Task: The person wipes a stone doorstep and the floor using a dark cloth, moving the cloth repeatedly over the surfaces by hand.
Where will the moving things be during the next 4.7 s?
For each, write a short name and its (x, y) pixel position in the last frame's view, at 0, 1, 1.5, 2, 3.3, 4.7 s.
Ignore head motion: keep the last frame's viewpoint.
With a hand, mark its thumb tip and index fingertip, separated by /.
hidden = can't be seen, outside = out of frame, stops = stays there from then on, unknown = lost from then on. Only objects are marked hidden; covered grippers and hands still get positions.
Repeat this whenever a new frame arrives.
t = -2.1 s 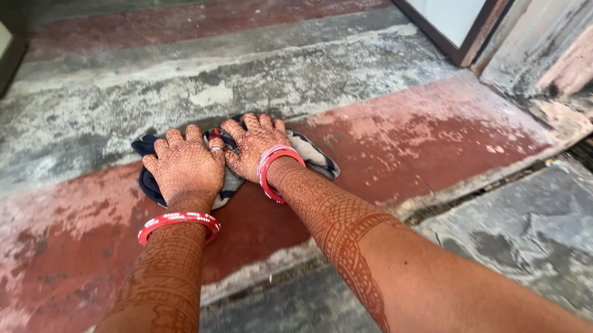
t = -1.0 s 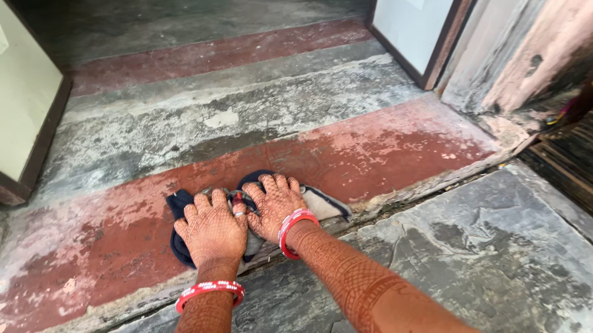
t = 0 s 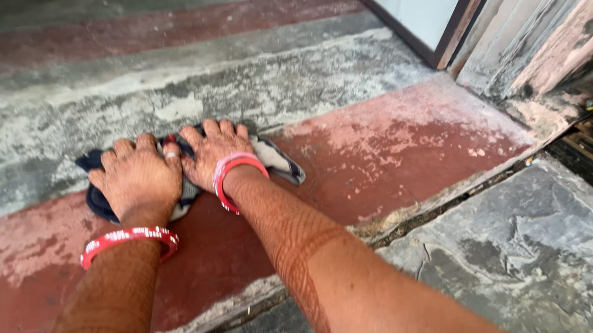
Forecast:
navy and grey cloth: (183, 171) (203, 232) (179, 191) (171, 169) (187, 192) (213, 233)
left hand: (172, 148)/(149, 147) (191, 212)/(163, 204) (164, 163)/(136, 161) (160, 141)/(129, 138) (178, 169)/(144, 163) (205, 215)/(174, 206)
right hand: (184, 161)/(188, 137) (201, 223)/(205, 193) (175, 178)/(178, 146) (166, 155)/(171, 124) (184, 180)/(188, 150) (210, 226)/(209, 190)

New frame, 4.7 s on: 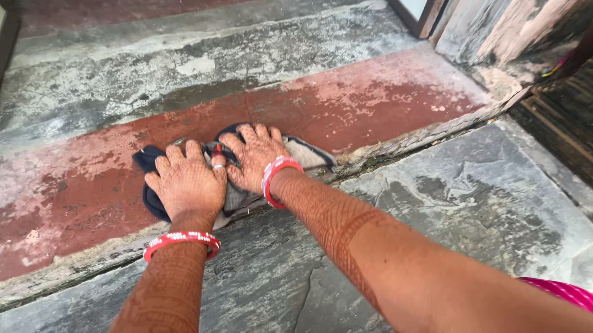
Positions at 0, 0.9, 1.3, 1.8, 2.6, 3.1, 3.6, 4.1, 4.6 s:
navy and grey cloth: (228, 174) (202, 112) (225, 161) (232, 165) (193, 96) (243, 137) (303, 119) (275, 88) (283, 105)
left hand: (221, 158)/(194, 150) (192, 88)/(163, 82) (218, 148)/(193, 142) (225, 149)/(198, 142) (184, 70)/(153, 67) (235, 128)/(213, 125) (303, 105)/(281, 99) (274, 66)/(253, 60) (279, 92)/(263, 82)
right hand: (225, 167)/(224, 138) (199, 101)/(200, 77) (223, 155)/(224, 130) (226, 154)/(229, 130) (189, 84)/(193, 64) (243, 135)/(240, 110) (302, 114)/(305, 92) (274, 77)/(280, 50) (282, 101)/(289, 72)

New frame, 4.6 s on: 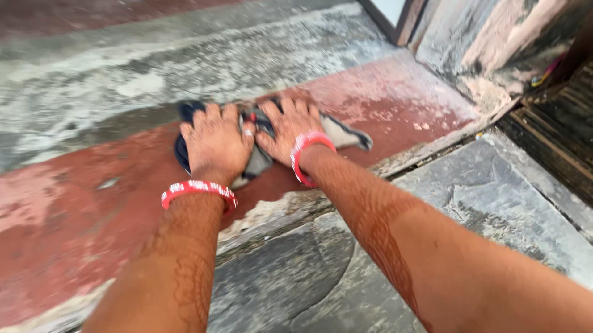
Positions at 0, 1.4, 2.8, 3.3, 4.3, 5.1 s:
navy and grey cloth: (258, 141) outside (174, 189) (169, 152) (190, 210) (148, 151)
left hand: (252, 127)/(233, 115) outside (161, 163)/(124, 151) (152, 123)/(120, 116) (181, 195)/(148, 190) (134, 124)/(98, 119)
right hand: (256, 136)/(262, 103) outside (172, 196)/(171, 154) (165, 151)/(164, 116) (192, 214)/(189, 170) (145, 149)/(147, 111)

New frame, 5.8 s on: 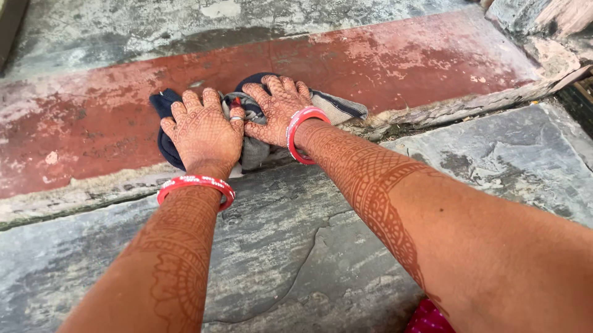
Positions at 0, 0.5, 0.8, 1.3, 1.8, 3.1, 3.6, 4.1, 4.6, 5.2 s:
navy and grey cloth: (246, 122) (236, 102) (221, 69) (234, 86) (253, 136) (233, 57) (259, 140) (263, 220) (272, 254) (273, 192)
left hand: (240, 107)/(213, 97) (230, 80)/(195, 68) (215, 37)/(181, 24) (225, 64)/(195, 50) (248, 120)/(219, 108) (223, 37)/(201, 22) (252, 139)/(228, 109) (265, 259)/(241, 210) (279, 306)/(269, 254) (263, 196)/(256, 164)
right hand: (243, 128)/(248, 85) (235, 102)/(239, 62) (221, 65)/(225, 24) (234, 87)/(238, 48) (252, 142)/(253, 98) (229, 56)/(236, 25) (264, 150)/(265, 112) (282, 246)/(277, 192) (298, 298)/(274, 234) (275, 202)/(279, 167)

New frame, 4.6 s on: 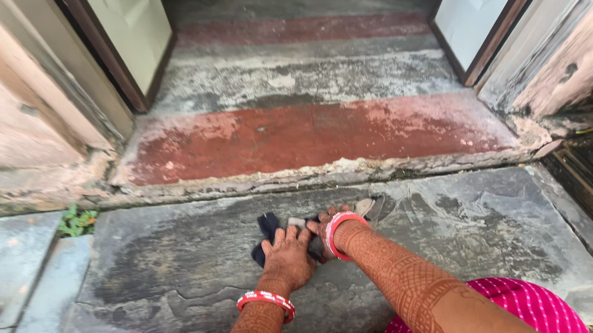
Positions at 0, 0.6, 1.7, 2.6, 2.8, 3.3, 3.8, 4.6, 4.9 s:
navy and grey cloth: (310, 235) (313, 199) (315, 226) (316, 238) (316, 251) (316, 214) (312, 215) (317, 226) (320, 204)
left hand: (312, 265)/(308, 234) (306, 201)/(304, 180) (311, 234)/(306, 209) (314, 248)/(306, 220) (318, 267)/(308, 234) (313, 222)/(308, 200) (312, 218)/(307, 198) (315, 233)/(311, 211) (316, 203)/(312, 183)
right hand: (324, 265)/(311, 225) (314, 206)/(318, 184) (317, 236)/(316, 211) (324, 251)/(318, 220) (325, 263)/(319, 234) (316, 218)/(317, 196) (319, 218)/(320, 199) (320, 229)/(320, 209) (323, 204)/(326, 183)

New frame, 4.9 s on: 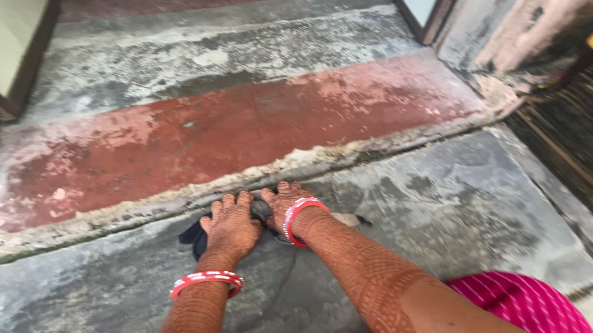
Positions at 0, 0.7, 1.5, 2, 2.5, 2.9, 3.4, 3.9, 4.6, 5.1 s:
navy and grey cloth: (262, 222) (256, 268) (250, 217) (256, 249) (292, 264) (298, 207) (300, 247) (369, 223) (359, 206) (254, 246)
left hand: (256, 224)/(248, 196) (251, 281)/(241, 247) (244, 220)/(235, 189) (248, 262)/(242, 234) (283, 281)/(278, 244) (289, 202)/(284, 178) (288, 254)/(283, 228) (369, 234)/(360, 197) (356, 223)/(353, 192) (211, 249)/(209, 215)
right hand: (265, 223)/(267, 193) (260, 283)/(261, 241) (256, 215)/(254, 184) (268, 264)/(266, 226) (302, 273)/(303, 240) (300, 201)/(307, 174) (310, 248)/(314, 219) (371, 219)/(385, 196) (365, 217)/(381, 195) (288, 239)/(291, 201)

